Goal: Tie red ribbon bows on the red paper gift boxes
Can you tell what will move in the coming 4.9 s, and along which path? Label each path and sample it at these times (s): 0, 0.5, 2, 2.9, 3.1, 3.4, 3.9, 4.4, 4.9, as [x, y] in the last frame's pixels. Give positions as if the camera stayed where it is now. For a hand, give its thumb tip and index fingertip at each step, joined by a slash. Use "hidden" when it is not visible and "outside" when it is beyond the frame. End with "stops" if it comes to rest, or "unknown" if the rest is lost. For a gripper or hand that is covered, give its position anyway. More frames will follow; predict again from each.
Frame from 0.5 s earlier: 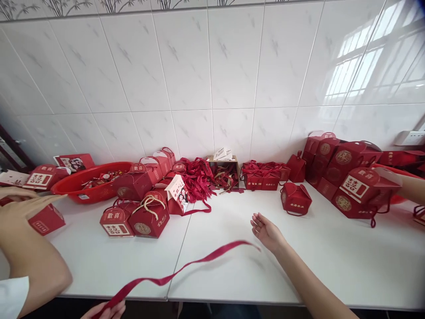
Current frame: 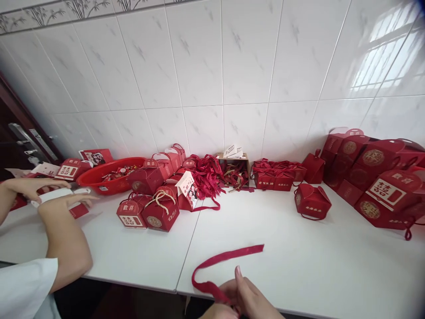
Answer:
red satin ribbon: [203, 285] [227, 241] [238, 194] stops
gold strap handle: hidden hidden [238, 193] [242, 195] [243, 199] [252, 211] [264, 217] [268, 216] [278, 222]
right hand: [232, 270]/[218, 299] [236, 218]/[236, 216] [238, 185]/[234, 183] [242, 191]/[242, 187] [247, 187]/[247, 185] [251, 188]/[252, 186] [249, 192]/[248, 189] [252, 194]/[252, 192] [267, 198]/[267, 196]

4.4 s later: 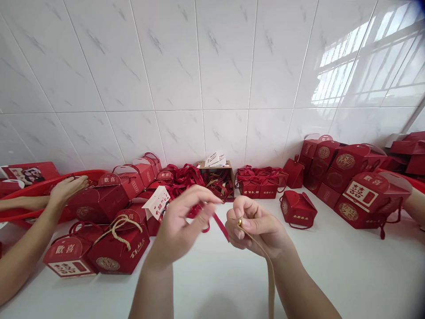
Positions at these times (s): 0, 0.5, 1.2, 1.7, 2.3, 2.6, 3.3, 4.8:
red gift box with cartoon couple: [157, 208] [164, 211] [215, 214] [223, 214] [235, 209] [240, 205] [239, 218] [230, 200]
gold strap handle: [269, 261] [286, 274] [223, 228] [229, 220] [245, 210] [232, 205] [204, 194] [225, 236]
left hand: [215, 204]/[218, 204] [165, 202]/[156, 203] [205, 188]/[198, 185] [222, 196]/[217, 194] [247, 216]/[230, 188] [238, 202]/[217, 174] [185, 187]/[184, 189] [227, 223]/[234, 225]
right hand: [242, 226]/[242, 220] [264, 233]/[263, 225] [224, 209]/[223, 210] [233, 201]/[232, 202] [242, 194]/[255, 187] [245, 192]/[260, 188] [236, 205]/[246, 196] [241, 221]/[255, 220]

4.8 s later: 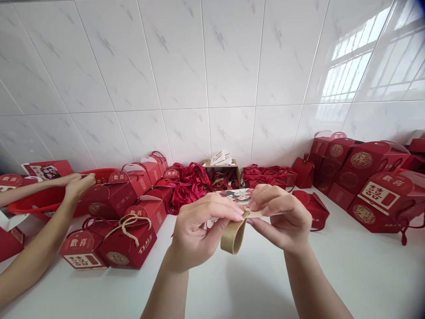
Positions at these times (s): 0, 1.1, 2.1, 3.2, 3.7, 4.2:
small red gift box with cord handles: [313, 210] [313, 210] [313, 210] [313, 210] [313, 210] [302, 199]
red gift box with cartoon couple: [238, 198] [225, 201] [241, 216] [318, 183] stops
gold strap handle: [233, 236] [227, 221] [220, 203] [321, 166] stops
left hand: [235, 222]/[242, 225] [225, 219]/[236, 208] [219, 207]/[204, 166] [204, 211]/[208, 188] [206, 211]/[202, 174] [201, 214]/[207, 189]
right hand: [248, 221]/[265, 220] [246, 207]/[245, 212] [256, 225]/[255, 203] [316, 194]/[325, 195] [334, 207]/[329, 206] [303, 212]/[305, 201]

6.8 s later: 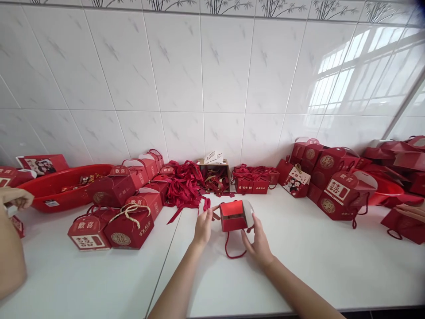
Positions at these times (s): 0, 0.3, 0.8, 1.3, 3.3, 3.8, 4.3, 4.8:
red satin ribbon: [207, 205] [207, 205] [207, 205] [207, 205] outside outside outside outside
small red gift box with cord handles: [234, 216] [236, 215] [232, 220] [231, 226] [240, 233] [241, 233] [235, 304] [239, 309]
left hand: [210, 206]/[219, 208] [208, 218]/[206, 214] [229, 218]/[233, 217] [208, 217]/[207, 217] outside [235, 237]/[235, 241] outside [226, 307]/[237, 294]
right hand: [246, 231]/[255, 213] [248, 226]/[250, 210] [241, 226]/[244, 209] [247, 228]/[242, 226] [360, 302]/[351, 290] [303, 318]/outside [269, 309]/outside [263, 301]/outside

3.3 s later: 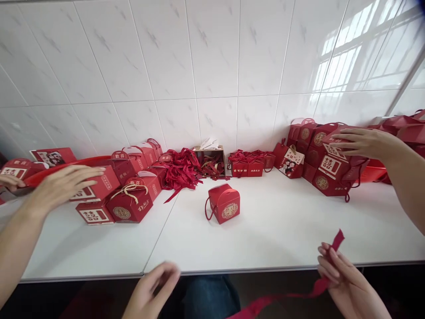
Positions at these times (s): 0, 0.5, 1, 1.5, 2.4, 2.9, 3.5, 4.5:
red satin ribbon: [299, 295] [271, 310] outside outside [222, 274] [195, 318] [221, 309] [216, 313]
small red gift box with cord handles: [224, 203] [226, 203] [211, 252] [213, 255] [206, 271] [208, 261] [202, 270] [211, 272]
left hand: [181, 269]/[181, 276] [218, 204]/[220, 211] [215, 265]/[219, 274] [202, 253]/[212, 243] [203, 228]/[207, 230] [191, 239]/[192, 230] [186, 240]/[184, 232] [194, 252]/[193, 239]
right hand: [331, 253]/[326, 247] [270, 261]/[265, 278] [239, 253]/[234, 273] [233, 246]/[234, 270] [215, 238]/[210, 230] [246, 204]/[237, 213] [204, 229]/[202, 243] [198, 240]/[194, 252]

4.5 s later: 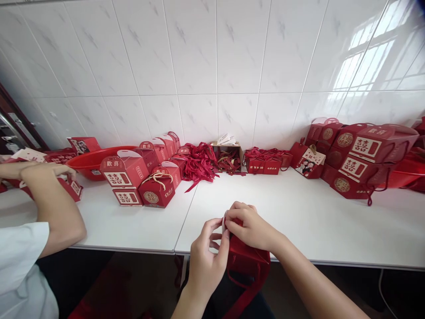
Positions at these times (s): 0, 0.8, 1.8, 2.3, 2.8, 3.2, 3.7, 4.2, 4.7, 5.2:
red satin ribbon: [254, 282] [243, 241] [248, 217] [252, 226] [252, 223] [251, 217] [249, 215] [255, 212] [256, 212] [251, 182]
small red gift box with cord handles: [246, 250] [229, 244] [233, 233] [233, 233] [233, 233] [233, 233] [251, 238] [265, 251] [268, 256] [262, 251]
left hand: [227, 232]/[224, 222] [207, 227]/[205, 219] [197, 241]/[191, 232] [194, 253]/[186, 232] [207, 221]/[212, 218] [198, 211]/[202, 203] [188, 193]/[199, 190] unknown
right hand: [229, 222]/[226, 233] [254, 260]/[248, 235] [286, 228]/[285, 232] [291, 230]/[293, 228] [256, 234]/[254, 239] [280, 220]/[282, 224] [293, 207]/[290, 207] [291, 163]/[290, 164] [290, 147]/[279, 155] [267, 160]/[262, 171]

